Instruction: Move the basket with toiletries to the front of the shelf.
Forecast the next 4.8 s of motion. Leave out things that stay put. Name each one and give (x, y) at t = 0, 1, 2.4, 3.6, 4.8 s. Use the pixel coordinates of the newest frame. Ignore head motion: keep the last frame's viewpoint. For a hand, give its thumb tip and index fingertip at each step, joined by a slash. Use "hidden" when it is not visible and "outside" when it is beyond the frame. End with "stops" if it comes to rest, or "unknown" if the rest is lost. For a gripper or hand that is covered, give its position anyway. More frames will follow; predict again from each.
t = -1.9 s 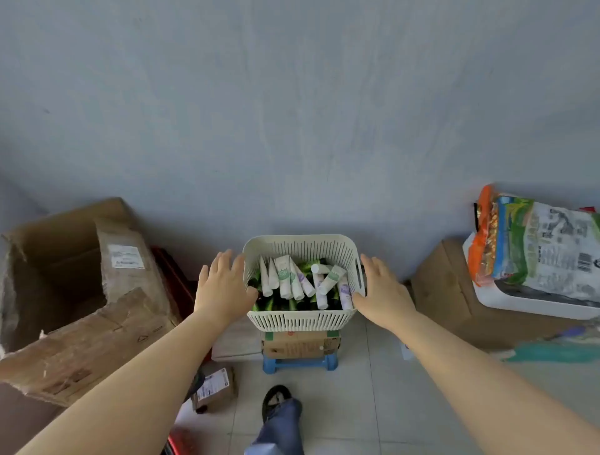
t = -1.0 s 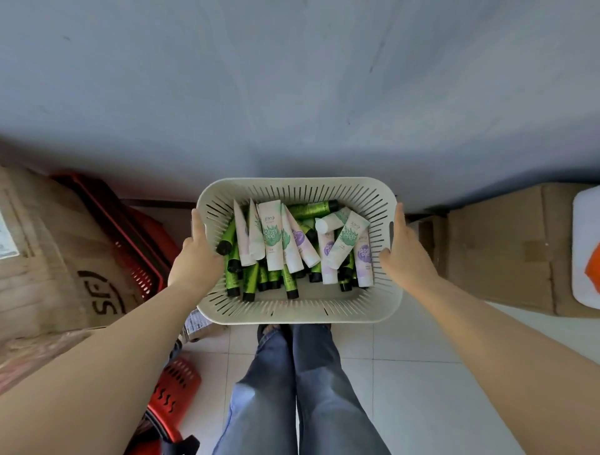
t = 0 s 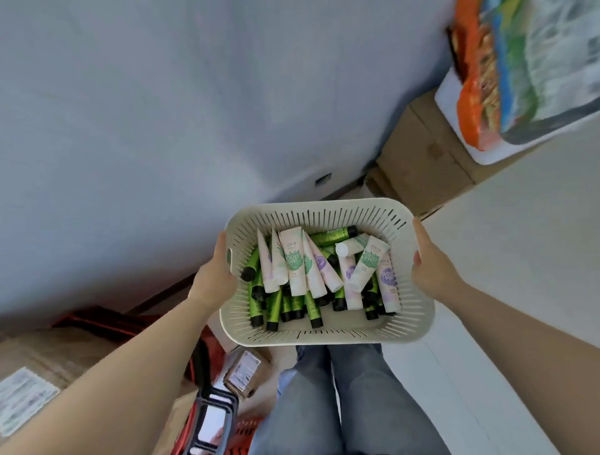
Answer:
cream slotted plastic basket: (325, 272) outside outside outside outside
white tube with green label: (294, 261) outside outside outside outside
white tube with green label: (312, 267) outside outside outside outside
white tube with green label: (278, 259) outside outside outside outside
white tube with green label: (352, 247) outside outside outside outside
white tube with purple label: (265, 263) outside outside outside outside
white tube with purple label: (324, 265) outside outside outside outside
left hand: (230, 274)/(224, 228) outside outside outside outside
right hand: (406, 254)/(411, 216) outside outside outside outside

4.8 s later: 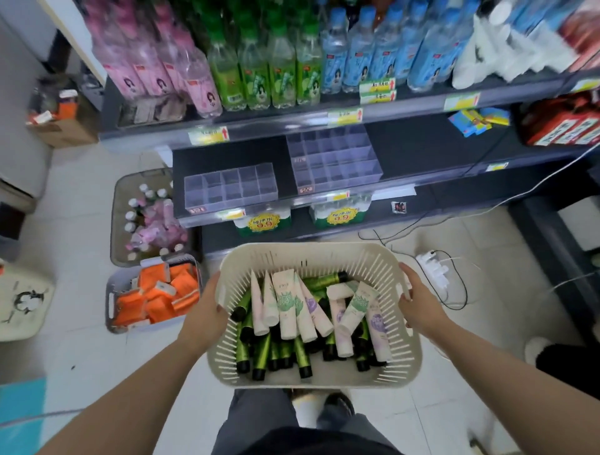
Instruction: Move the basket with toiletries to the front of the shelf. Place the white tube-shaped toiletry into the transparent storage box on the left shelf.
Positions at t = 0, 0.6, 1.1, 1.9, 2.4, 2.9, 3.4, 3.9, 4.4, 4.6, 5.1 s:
cream slotted plastic basket: (314, 315) (282, 244) (301, 242) (302, 250) stops
white tube with green label: (286, 303) (264, 241) (282, 243) (285, 250) stops
white tube with green label: (303, 310) (279, 247) (294, 245) (295, 252) stops
white tube with green label: (269, 300) (249, 235) (271, 240) (277, 246) stops
white tube with green label: (341, 291) (304, 216) (315, 219) (314, 231) (312, 232) (313, 236) (316, 240) (315, 242) hidden hidden hidden
white tube with purple label: (257, 305) (238, 235) (264, 241) (271, 247) (271, 247) (271, 251) stops
white tube with purple label: (316, 309) (288, 240) (301, 239) (302, 247) stops
left hand: (217, 309)/(220, 269) (212, 236)/(206, 210) (246, 243)/(237, 223) (254, 255)/(250, 237) (251, 252)/(250, 235) (253, 254)/(250, 235) (255, 249)/(247, 235) (271, 245)/(263, 235) (282, 236)/(278, 240) (285, 234)/(279, 236) (288, 235)/(278, 236)
right hand: (403, 298)/(397, 263) (345, 216)/(347, 193) (352, 217)/(346, 198) (342, 232)/(337, 216) (341, 233)/(337, 216) (341, 235)/(337, 215) (336, 230)/(335, 215) (316, 236)/(312, 224) (294, 238)/(295, 235) (291, 238)/(295, 239) (289, 240)/(291, 242)

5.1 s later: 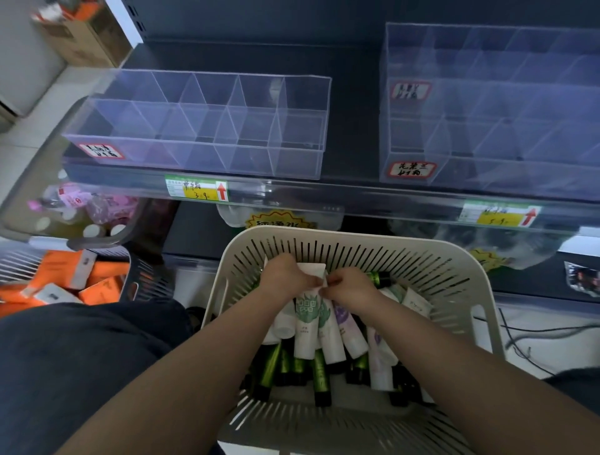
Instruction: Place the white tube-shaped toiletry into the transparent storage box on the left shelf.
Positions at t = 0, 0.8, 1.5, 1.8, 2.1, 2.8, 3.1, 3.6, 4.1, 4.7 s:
white tube with green label: (307, 311) (302, 306) (196, 227) (100, 135) (40, 43) (86, 35) (104, 57) (100, 58) (95, 60) (95, 60)
white tube with green label: (329, 322) (329, 312) (248, 228) (173, 131) (129, 42) (145, 40) (153, 59) (151, 63) (146, 58) (146, 58)
left hand: (323, 279)/(300, 272) (298, 282)/(292, 279) (177, 187)/(173, 185) (54, 70)/(61, 77) outside outside (60, 5)/outside (62, 11)/outside outside (208, 86)/outside
right hand: (320, 291)/(323, 298) (329, 290)/(323, 279) (242, 176)/(234, 167) (156, 63)/(155, 61) outside outside (141, 20)/(138, 13) (136, 26)/outside outside (251, 87)/outside

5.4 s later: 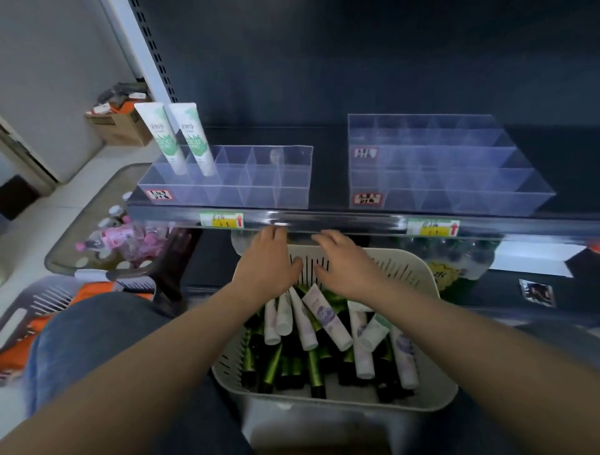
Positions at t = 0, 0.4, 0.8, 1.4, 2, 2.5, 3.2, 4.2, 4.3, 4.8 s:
white tube with green label: (284, 314) (284, 314) (284, 314) (285, 319) (286, 315) (289, 313) (285, 304) (219, 228) (212, 214) (201, 135)
white tube with green label: hidden hidden (362, 305) (362, 309) (362, 316) (356, 320) (353, 305) (267, 227) (257, 217) (252, 151)
left hand: (300, 255)/(284, 227) (294, 282)/(281, 271) (296, 294)/(289, 286) (289, 293)/(288, 291) (291, 298)/(288, 299) (290, 306)/(289, 303) (285, 284)/(287, 284) (218, 207)/(218, 204) (209, 191)/(208, 190) (192, 112)/(198, 110)
right hand: (312, 264)/(312, 230) (326, 291)/(325, 273) (375, 288)/(374, 293) (371, 304)/(372, 309) (362, 309)/(361, 305) (355, 313)/(364, 304) (353, 288)/(357, 282) (266, 205)/(267, 200) (255, 196)/(257, 189) (252, 123)/(255, 122)

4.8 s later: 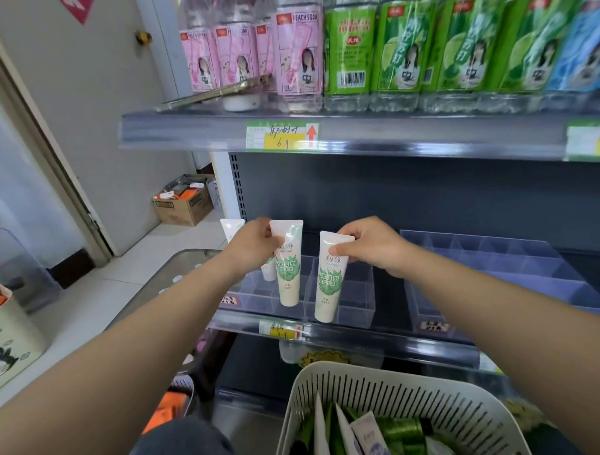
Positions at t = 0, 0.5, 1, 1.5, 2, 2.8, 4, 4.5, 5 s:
white tube with green label: (288, 263) (293, 235) (300, 252) (299, 254) (299, 253) (297, 240) stops
white tube with green label: (330, 277) (330, 239) (329, 253) (328, 256) (327, 256) (328, 251) stops
white tube with purple label: (320, 428) (320, 428) (320, 428) (320, 428) (320, 428) (320, 428) (320, 428) (324, 452) (326, 438)
white tube with purple label: (371, 436) (371, 436) (371, 436) (371, 436) (371, 436) (371, 436) (371, 436) outside outside
left hand: (279, 238)/(281, 234) (284, 214)/(284, 209) (290, 232)/(290, 229) (289, 234)/(289, 225) (293, 228)/(296, 208) (348, 293)/(336, 251) (335, 411)/(326, 410) (330, 414)/(322, 404) (325, 410)/(327, 411)
right hand: (331, 251)/(332, 249) (331, 216)/(329, 215) (328, 234)/(325, 230) (330, 238)/(323, 232) (336, 231)/(328, 217) (359, 305)/(356, 253) (383, 435)/(382, 411) (370, 434)/(373, 432) (367, 435)/(369, 423)

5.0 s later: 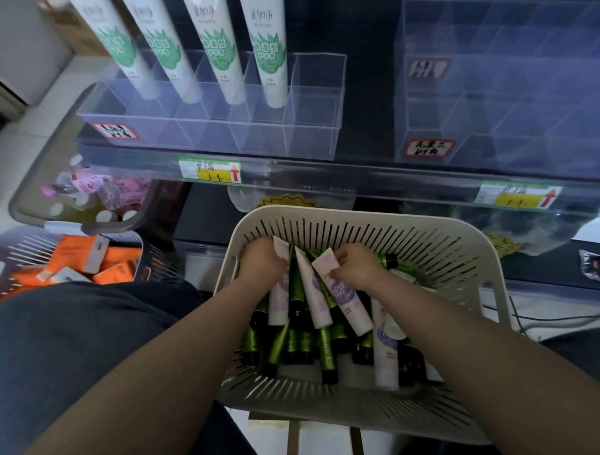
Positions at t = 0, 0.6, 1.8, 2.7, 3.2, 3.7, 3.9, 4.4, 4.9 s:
white tube with purple label: (279, 282) (273, 272) (107, 77) (84, 58) (89, 66) (84, 70) (79, 65) (50, 54) (0, 35)
white tube with purple label: (342, 292) (345, 264) (209, 93) (135, 59) (118, 58) (92, 49) (74, 40) outside outside
left hand: (282, 256)/(285, 257) (275, 253)/(273, 240) (60, 32)/(66, 9) (48, 24)/(49, 6) (64, 38)/(64, 15) (67, 56)/(61, 37) (55, 47)/(28, 13) (88, 48)/outside (210, 107)/(142, 7)
right hand: (328, 275)/(332, 264) (336, 258)/(331, 243) (178, 39)/(170, 9) (136, 28)/(128, 10) (135, 38)/(130, 19) (137, 46)/(127, 22) (137, 37)/outside (155, 68)/outside (256, 128)/(245, 11)

